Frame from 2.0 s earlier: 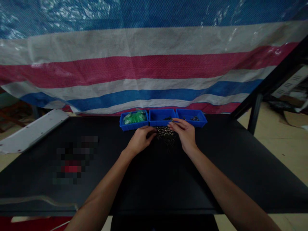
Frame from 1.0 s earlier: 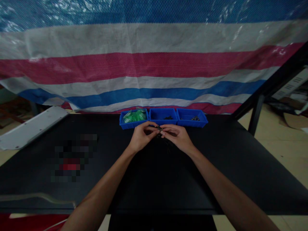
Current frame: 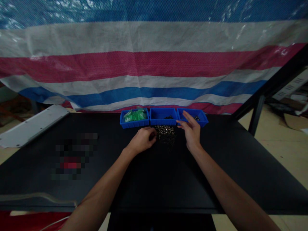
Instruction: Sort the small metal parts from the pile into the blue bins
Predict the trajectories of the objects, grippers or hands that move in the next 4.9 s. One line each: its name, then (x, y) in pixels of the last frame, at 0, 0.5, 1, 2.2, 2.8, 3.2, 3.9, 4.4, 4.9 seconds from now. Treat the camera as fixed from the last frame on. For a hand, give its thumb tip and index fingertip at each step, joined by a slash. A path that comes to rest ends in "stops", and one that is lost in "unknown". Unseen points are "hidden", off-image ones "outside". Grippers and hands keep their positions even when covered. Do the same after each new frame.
left hand: (154, 137)/(156, 137) (154, 136)/(159, 136) (154, 134)/(156, 134) (162, 142)/(163, 142) (160, 132)/(159, 128) (159, 147)/(159, 144) (157, 133)/(158, 133) (166, 149)/(167, 142) (160, 141)/(163, 143)
right hand: (180, 121)/(182, 110) (176, 123)/(174, 116) (171, 125)/(169, 120) (179, 121)/(182, 109) (163, 134)/(160, 129) (167, 128)/(170, 111) (164, 132)/(161, 127) (168, 127)/(166, 115) (169, 126)/(168, 112)

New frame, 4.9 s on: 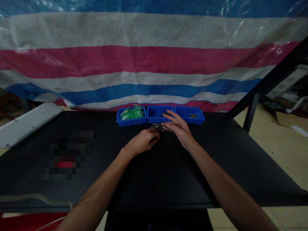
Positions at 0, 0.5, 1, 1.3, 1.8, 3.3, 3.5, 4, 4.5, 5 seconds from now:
small metal part: hidden hidden hidden hidden hidden hidden hidden (158, 131) (164, 123) hidden
left hand: (157, 139)/(160, 141) (154, 134)/(157, 134) (158, 142)/(159, 137) (158, 139)/(162, 138) (155, 128)/(156, 129) (155, 141)/(154, 138) (151, 141)/(153, 141) (159, 133)/(157, 131) (157, 134)/(158, 133) (155, 134)/(156, 135)
right hand: (166, 124)/(166, 110) (165, 125)/(164, 115) (165, 125)/(163, 120) (165, 125)/(163, 119) (160, 132)/(159, 127) (163, 127)/(162, 120) (165, 125)/(169, 107) (160, 133)/(158, 129) (165, 124)/(165, 121) (176, 119)/(175, 111)

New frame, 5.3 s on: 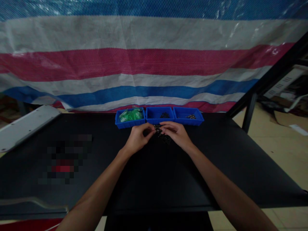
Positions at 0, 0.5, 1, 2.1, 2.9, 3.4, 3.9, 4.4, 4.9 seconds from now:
small metal part: hidden hidden hidden hidden (158, 131) (162, 126) hidden hidden hidden
left hand: (155, 131)/(155, 131) (156, 132)/(156, 131) (161, 142)/(164, 141) (160, 140)/(161, 139) (155, 133)/(157, 134) (156, 135)/(157, 135) (162, 140)/(163, 142) (157, 132)/(158, 134) (155, 130)/(157, 130)
right hand: (162, 129)/(159, 124) (159, 133)/(157, 129) (180, 116)/(184, 109) (164, 126)/(162, 118) (160, 132)/(158, 130) (163, 127)/(161, 123) (168, 122)/(168, 111) (165, 125)/(162, 121) (160, 133)/(159, 130)

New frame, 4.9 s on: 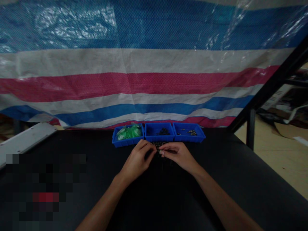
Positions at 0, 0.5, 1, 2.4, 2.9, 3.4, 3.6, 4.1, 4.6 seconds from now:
left hand: (155, 150)/(157, 150) (161, 170)/(161, 169) (156, 155)/(158, 155) (158, 156)/(160, 156) (157, 153)/(157, 151) (160, 160)/(164, 159) (160, 160)/(161, 161) (159, 159)/(160, 159) (156, 156)/(160, 152)
right hand: (160, 153)/(159, 149) (165, 144)/(167, 128) (161, 150)/(159, 148) (168, 139)/(163, 137) (161, 151)/(159, 149) (167, 144)/(165, 130) (167, 144)/(164, 131) (167, 143)/(164, 133) (166, 143)/(163, 135)

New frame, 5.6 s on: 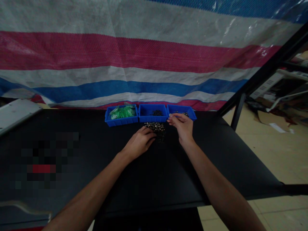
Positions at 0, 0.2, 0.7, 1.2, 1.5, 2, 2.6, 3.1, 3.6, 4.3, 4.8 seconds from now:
small metal part: hidden hidden hidden hidden hidden hidden hidden hidden hidden (152, 129) (156, 124)
left hand: (154, 138)/(157, 137) (154, 138)/(155, 138) (154, 138)/(155, 139) (152, 138)/(153, 138) (150, 137)/(154, 136) (148, 129)/(150, 123) (150, 131)/(152, 128) (152, 138)/(153, 138) (149, 136)/(155, 133) (151, 130)/(151, 127) (149, 133)/(149, 133)
right hand: (170, 114)/(171, 115) (176, 112)/(179, 110) (172, 113)/(173, 110) (170, 115)/(169, 112) (168, 116)/(168, 112) (156, 126)/(154, 123) (155, 129)/(154, 127) (160, 121)/(159, 111) (160, 121)/(158, 114) (154, 133)/(152, 130) (156, 125)/(156, 122)

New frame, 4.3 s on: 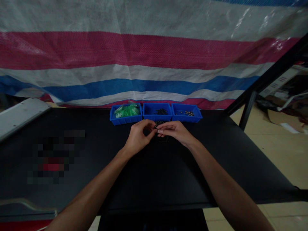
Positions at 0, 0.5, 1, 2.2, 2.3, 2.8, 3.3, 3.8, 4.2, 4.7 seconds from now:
small metal part: (156, 128) (160, 123) (160, 123) hidden hidden hidden hidden hidden hidden hidden
left hand: (155, 129)/(156, 126) (153, 132)/(153, 132) (148, 130)/(150, 131) (146, 137)/(151, 136) (148, 136)/(151, 136) (149, 129)/(154, 129) (154, 126)/(153, 125) (153, 138)/(155, 135) (152, 131)/(154, 131) (154, 132)/(155, 130)
right hand: (159, 132)/(156, 129) (161, 124)/(160, 121) (162, 123)/(161, 121) (177, 114)/(180, 107) (177, 115)/(178, 108) (172, 115)/(172, 111) (157, 129)/(156, 125) (163, 123)/(164, 108) (162, 123)/(159, 118) (158, 128)/(158, 127)

